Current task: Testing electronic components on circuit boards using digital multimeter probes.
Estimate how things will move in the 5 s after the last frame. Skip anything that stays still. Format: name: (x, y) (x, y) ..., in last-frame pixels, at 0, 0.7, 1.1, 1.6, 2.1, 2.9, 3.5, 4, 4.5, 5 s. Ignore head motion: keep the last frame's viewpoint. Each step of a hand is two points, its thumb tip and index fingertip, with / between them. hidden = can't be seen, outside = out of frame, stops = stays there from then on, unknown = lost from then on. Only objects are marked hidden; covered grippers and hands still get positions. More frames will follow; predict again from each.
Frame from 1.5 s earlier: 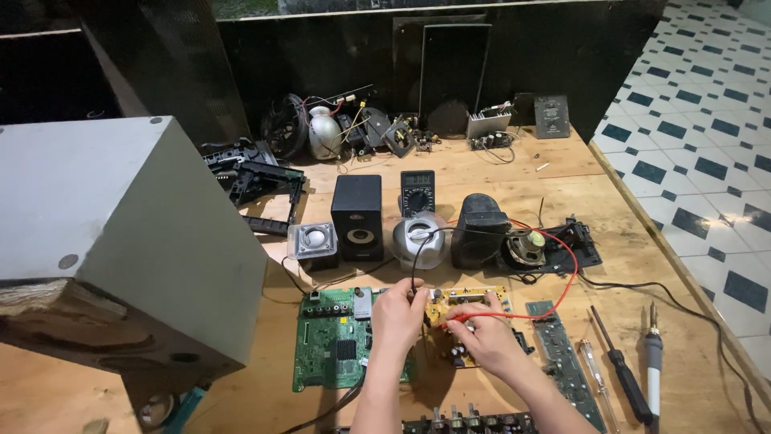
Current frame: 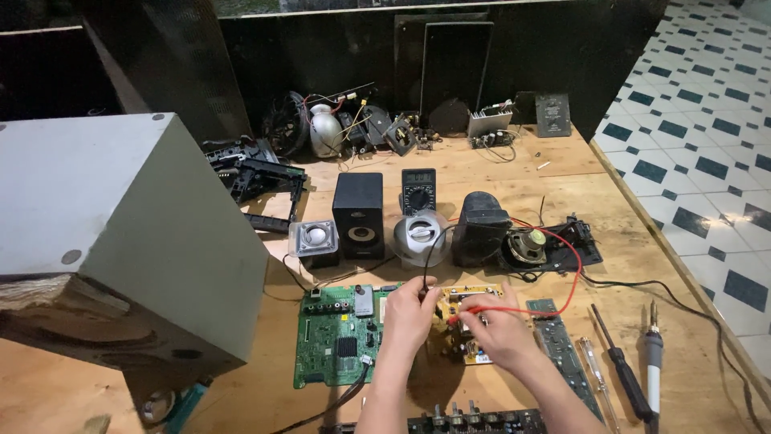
red multimeter probe: (464, 313) (470, 303) (471, 304) (470, 306) (473, 301) (473, 302) (481, 299) stops
black multimeter probe: (425, 291) (428, 290) (428, 290) (427, 290) (437, 293) stops
left hand: (437, 289)/(435, 284) (439, 291)/(439, 284) (439, 291)/(439, 284) (438, 291)/(438, 283) (448, 294)/(448, 286) stops
right hand: (461, 312)/(460, 316) (470, 302)/(466, 306) (468, 302)/(465, 305) (468, 305)/(464, 309) (472, 300)/(471, 304) (472, 300)/(470, 308) (478, 300)/(477, 298) stops

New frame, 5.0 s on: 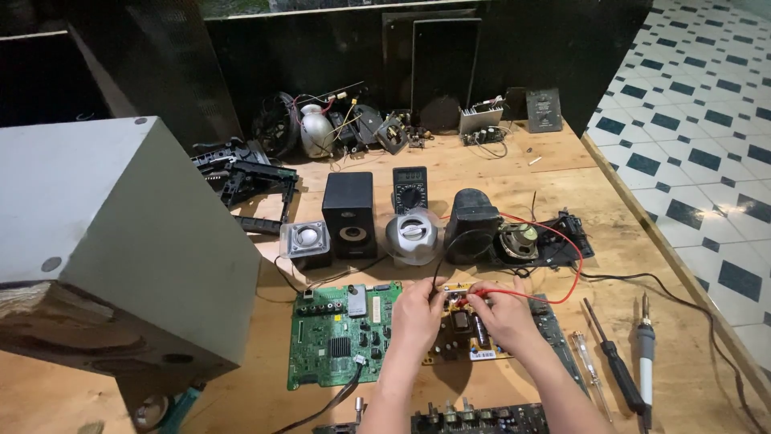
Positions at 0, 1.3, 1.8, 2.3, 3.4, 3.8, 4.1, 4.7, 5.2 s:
black multimeter probe: (434, 291) (456, 296) stops
left hand: (444, 295)/(443, 288) (457, 303)/(464, 296) stops
right hand: (468, 296)/(468, 294) (478, 291)/(475, 293) stops

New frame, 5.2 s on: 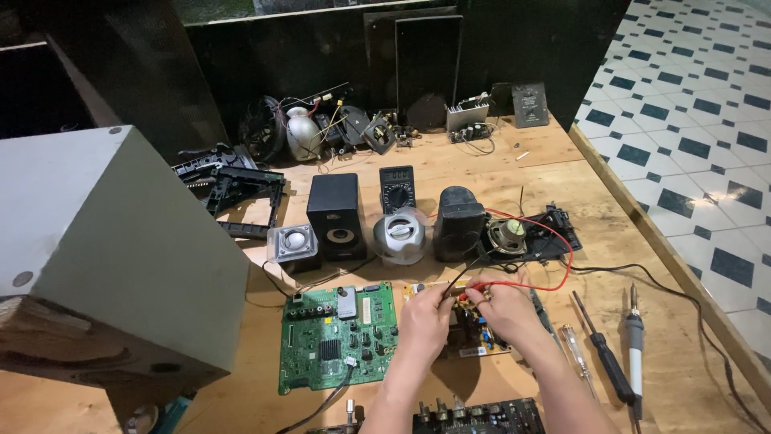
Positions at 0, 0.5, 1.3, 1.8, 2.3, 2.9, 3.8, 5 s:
red multimeter probe: (473, 289) (475, 290) (475, 289) (471, 291) (476, 287) (478, 285) (476, 287) (449, 317)
black multimeter probe: (446, 292) (440, 286) (436, 283) (446, 285) (448, 285) (445, 282) (449, 288) (412, 309)
left hand: (449, 299)/(456, 288) (445, 296)/(443, 301) (445, 296)/(439, 267) (453, 297)/(449, 268) (451, 296)/(454, 272) (448, 292)/(447, 273) (452, 294)/(455, 274) (416, 313)/(416, 299)
right hand: (471, 289)/(467, 292) (472, 287)/(471, 299) (469, 285)/(472, 297) (469, 290)/(466, 299) (469, 286)/(471, 296) (471, 287)/(470, 297) (471, 290)/(469, 297) (442, 327)/(442, 320)

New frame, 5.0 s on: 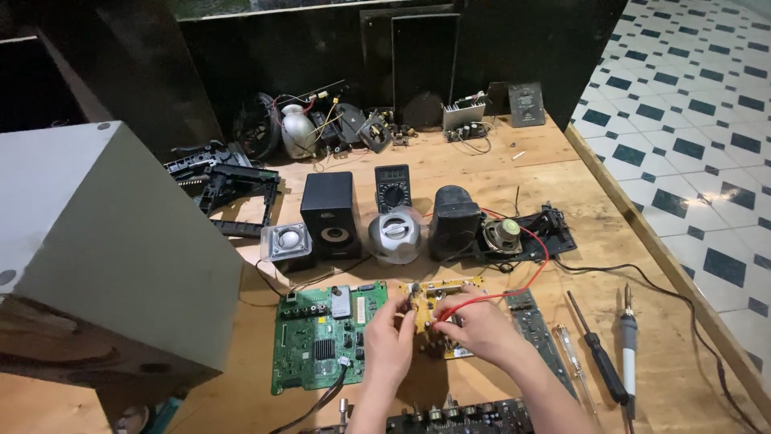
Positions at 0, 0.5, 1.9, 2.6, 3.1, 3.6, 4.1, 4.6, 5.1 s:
right hand: (437, 327)/(436, 320) (429, 318)/(434, 322) (433, 312)/(428, 314) (429, 317)/(431, 322) (424, 321)/(425, 324) (425, 319)/(431, 323) (432, 314)/(432, 319) (435, 311)/(429, 304) (427, 321)/(425, 328)

